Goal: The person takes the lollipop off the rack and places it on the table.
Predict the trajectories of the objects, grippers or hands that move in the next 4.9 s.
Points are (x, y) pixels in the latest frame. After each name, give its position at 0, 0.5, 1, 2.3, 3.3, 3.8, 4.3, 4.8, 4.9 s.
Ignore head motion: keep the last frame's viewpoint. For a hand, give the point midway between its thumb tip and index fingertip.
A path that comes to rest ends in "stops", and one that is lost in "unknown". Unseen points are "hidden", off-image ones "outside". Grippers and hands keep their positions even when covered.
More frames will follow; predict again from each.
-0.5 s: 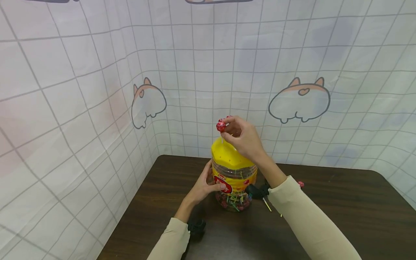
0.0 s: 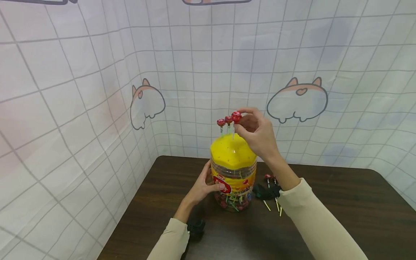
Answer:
red lollipop with white stick: (236, 118) (262, 131) (285, 146) (304, 184) stops
right hand: (234, 120) (258, 131) (279, 145) (299, 182) (301, 182) (301, 183) (301, 183) (297, 160) (291, 156)

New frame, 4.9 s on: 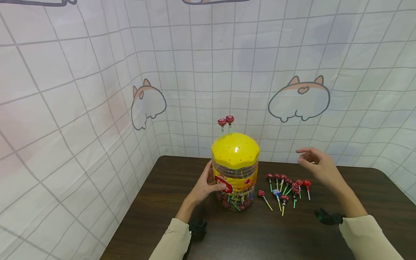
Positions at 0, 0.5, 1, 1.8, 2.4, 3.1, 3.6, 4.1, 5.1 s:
dark red lollipop with green stick: (229, 121) (229, 121) (229, 121) (233, 114) (245, 119) (264, 133) (284, 147) (301, 162) (307, 193)
right hand: (293, 155) (252, 137) (232, 123) (231, 116) (242, 120) (260, 134) (278, 146) (294, 162) (302, 190)

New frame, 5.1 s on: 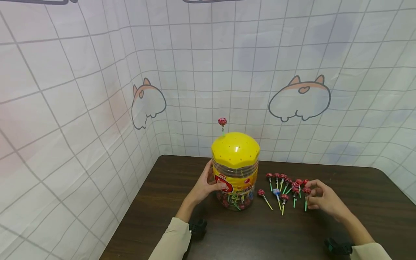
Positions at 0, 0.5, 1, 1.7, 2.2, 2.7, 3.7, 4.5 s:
dark red lollipop with green stick: (222, 123) (222, 123) (222, 123) (222, 123) (222, 123) (222, 123) (226, 115) (256, 127)
right hand: (302, 190) (301, 192) (302, 194) (284, 165) (246, 137) (227, 124) (224, 117) (252, 128)

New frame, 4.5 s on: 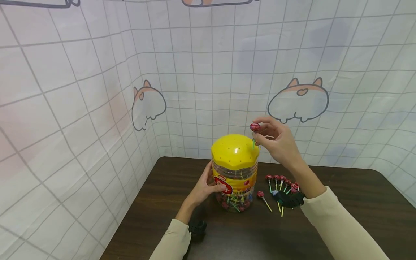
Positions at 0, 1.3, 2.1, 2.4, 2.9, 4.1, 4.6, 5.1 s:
dark red lollipop with green stick: (255, 129) (299, 170) (314, 191) (316, 195) (316, 196) (315, 199) stops
right hand: (251, 129) (293, 169) (307, 187) (308, 193) (308, 194) (309, 195) (314, 189) (314, 184)

